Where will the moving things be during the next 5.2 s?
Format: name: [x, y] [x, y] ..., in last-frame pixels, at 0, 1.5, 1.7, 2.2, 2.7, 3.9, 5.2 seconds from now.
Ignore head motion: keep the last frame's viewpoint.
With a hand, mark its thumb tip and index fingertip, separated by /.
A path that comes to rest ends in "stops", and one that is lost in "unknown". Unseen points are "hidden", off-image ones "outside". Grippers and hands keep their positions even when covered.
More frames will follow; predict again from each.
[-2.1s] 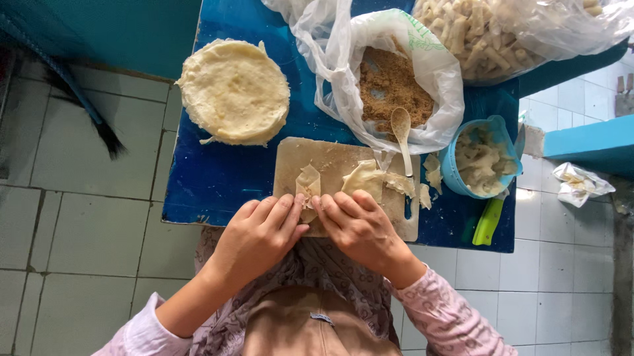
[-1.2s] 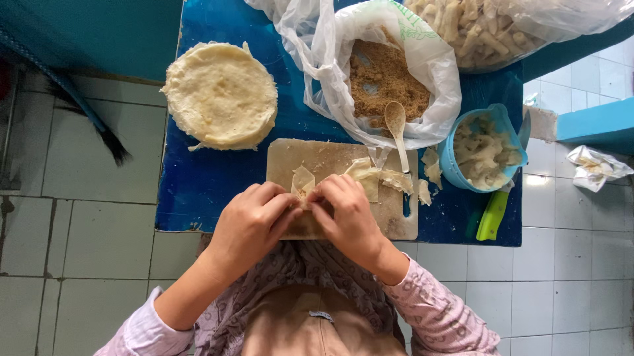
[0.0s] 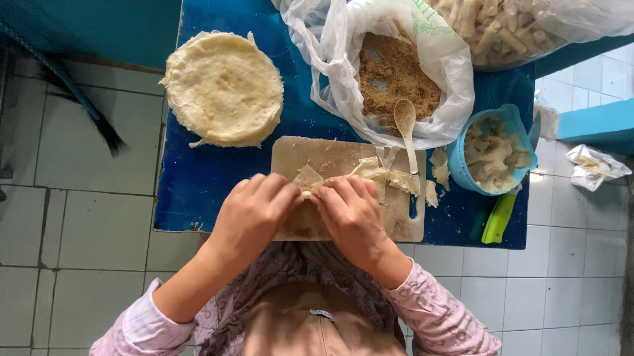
torn piece of pastry wrapper: [371, 173] [371, 173] [371, 173] [371, 173] [371, 173] [371, 173] [424, 181]
left hand: [292, 205]/[292, 196] [292, 190]/[294, 178] [287, 202]/[298, 181] [295, 196]/[294, 167] [290, 190]/[299, 163] [226, 160]/[205, 143] [231, 154]/[221, 163]
right hand: [315, 199]/[317, 192] [314, 194]/[313, 183] [317, 194]/[312, 177] [317, 195]/[312, 170] [320, 189]/[315, 160] [613, 30]/[609, 40] [431, 180]/[435, 173]

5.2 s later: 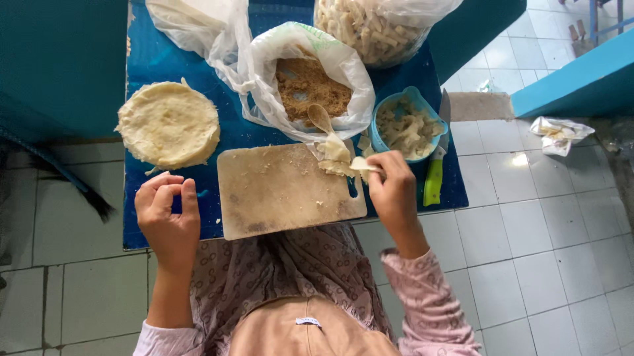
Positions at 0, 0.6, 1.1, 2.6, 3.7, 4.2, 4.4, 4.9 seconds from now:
stack of round pastry wrappers: [168, 125] [168, 125] [168, 125] [173, 123] [175, 117] [238, 140] [276, 183] [272, 176]
torn piece of pastry wrapper: [363, 166] [332, 149] [354, 154] [362, 164] stops
left hand: [192, 181]/[185, 191] [181, 179]/[176, 182] [187, 179]/[181, 182] [134, 156]/[120, 142] [160, 127]/[156, 116] [210, 158]/[226, 145] [243, 182]/[262, 174] [258, 203]/[262, 179]
right hand: [378, 168]/[377, 161] [337, 158]/[341, 151] [379, 135]/[371, 133] [203, 160]/[197, 149] [191, 167]/[185, 128] [277, 138]/[269, 125] [309, 179]/[314, 160] [275, 197]/[278, 193]

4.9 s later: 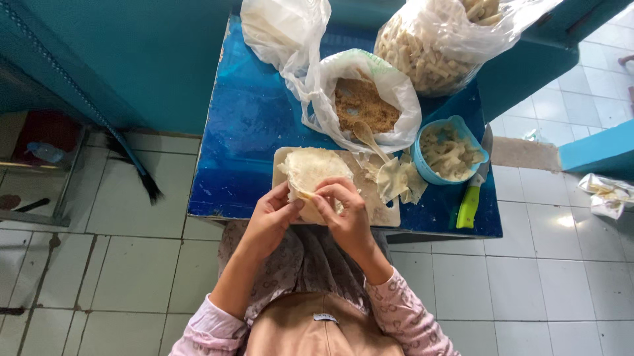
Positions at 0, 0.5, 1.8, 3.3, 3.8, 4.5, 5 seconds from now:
stack of round pastry wrappers: [317, 176] [338, 180] [384, 191] stops
thin round pastry wrapper: hidden [317, 195] [323, 262] [308, 262] [305, 260] [315, 249] [318, 238]
left hand: [298, 201]/[304, 182] [304, 190]/[309, 180] [317, 265]/[323, 237] [296, 260]/[302, 245] [289, 257]/[295, 242] [305, 264]/[309, 243] [292, 235]/[300, 222]
right hand: [315, 198]/[318, 195] [347, 176]/[338, 166] [336, 260]/[322, 256] [313, 273]/[310, 261] [310, 265]/[306, 256] [308, 283]/[318, 265] [368, 218]/[363, 218]

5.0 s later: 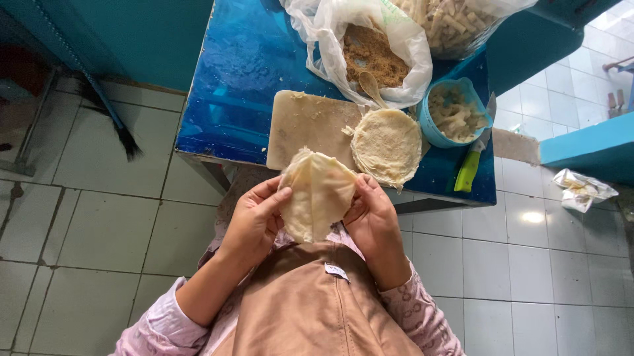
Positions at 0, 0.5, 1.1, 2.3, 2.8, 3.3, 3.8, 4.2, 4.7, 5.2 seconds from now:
thin round pastry wrapper: hidden [457, 148] [394, 131] stops
thin round pastry wrapper: hidden hidden hidden hidden hidden hidden hidden hidden [298, 186] [267, 148]
thin round pastry wrapper: [312, 195] [259, 171] [301, 168] [305, 176] [315, 185] [310, 182] [311, 189] [309, 200] [315, 187] [349, 159]
left hand: [285, 190]/[294, 177] [234, 158]/[243, 144] [291, 169]/[292, 163] [289, 171]/[296, 167] [299, 179]/[304, 175] [304, 182]/[295, 188] [302, 178]/[302, 165] [310, 183]/[304, 169] [283, 168]/[285, 168] [213, 132]/[231, 122]
right hand: [365, 179]/[359, 179] [493, 156]/[493, 148] [305, 184]/[312, 169] [333, 161]/[326, 156] [332, 164]/[326, 163] [337, 158]/[331, 157] [327, 172]/[321, 166] [319, 178]/[314, 168] [332, 168]/[322, 156] [394, 155]/[386, 144]

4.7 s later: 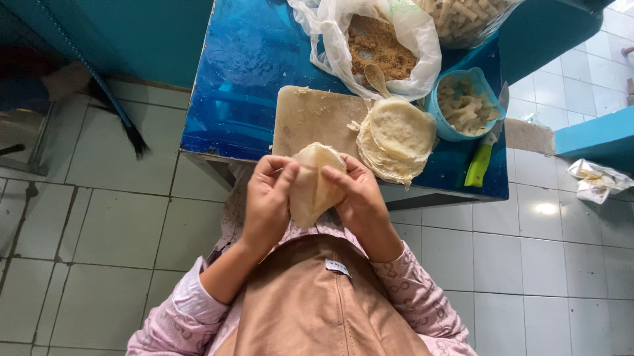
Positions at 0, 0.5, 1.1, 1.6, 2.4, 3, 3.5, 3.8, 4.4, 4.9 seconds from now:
thin round pastry wrapper: [304, 184] [272, 145] [242, 102] stops
thin round pastry wrapper: [321, 184] [355, 155] [394, 159] [320, 175] [328, 173] [323, 175] [321, 178] [323, 174] [315, 171] [318, 179]
left hand: [288, 165]/[290, 165] [217, 130]/[235, 119] [293, 147]/[290, 114] [298, 157]/[335, 162] [316, 183]/[307, 158] [323, 192]/[324, 185] [307, 179]/[309, 176] [299, 172]/[301, 168] [295, 162]/[298, 163] [286, 163]/[302, 159]
right hand: [338, 165]/[328, 153] [402, 150]/[393, 139] [417, 150]/[408, 137] [316, 184]/[317, 168] [342, 174]/[336, 169] [335, 180]/[333, 164] [337, 177]/[334, 167] [347, 166]/[345, 164] [346, 168]/[345, 165] [350, 164]/[339, 156]

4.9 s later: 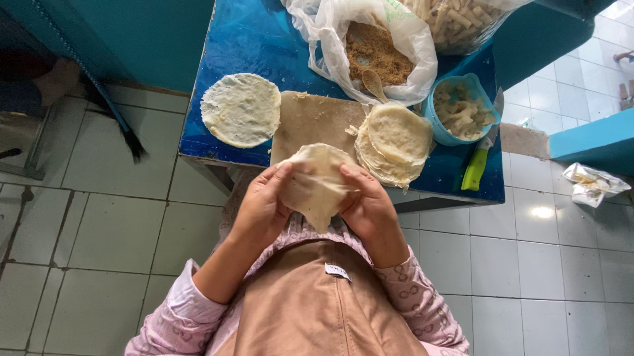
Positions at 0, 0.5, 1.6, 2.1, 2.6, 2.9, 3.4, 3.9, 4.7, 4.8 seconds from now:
thin round pastry wrapper: [241, 110] [241, 110] [232, 109] [300, 132] [308, 135] [303, 123] [303, 123] hidden hidden hidden
thin round pastry wrapper: [316, 183] [199, 155] [208, 169] [223, 181] [238, 193] [247, 200] [311, 155] [303, 132] [302, 137] [302, 137]
thin round pastry wrapper: [330, 183] [424, 148] [403, 123] stops
left hand: [285, 167]/[301, 163] [164, 135]/[184, 121] [221, 118]/[201, 103] [264, 139]/[266, 128] [278, 156]/[285, 150] [282, 151]/[276, 142] [290, 147]/[296, 139] [281, 150]/[279, 146] [255, 185]/[278, 170] [261, 186]/[282, 172]
right hand: [348, 167]/[337, 160] [454, 136]/[452, 123] [249, 88]/[258, 92] [335, 97]/[341, 84] [341, 135]/[340, 123] [311, 146]/[308, 127] [329, 137]/[324, 137] [319, 159]/[323, 156] [347, 166]/[343, 162] [367, 156]/[370, 149]

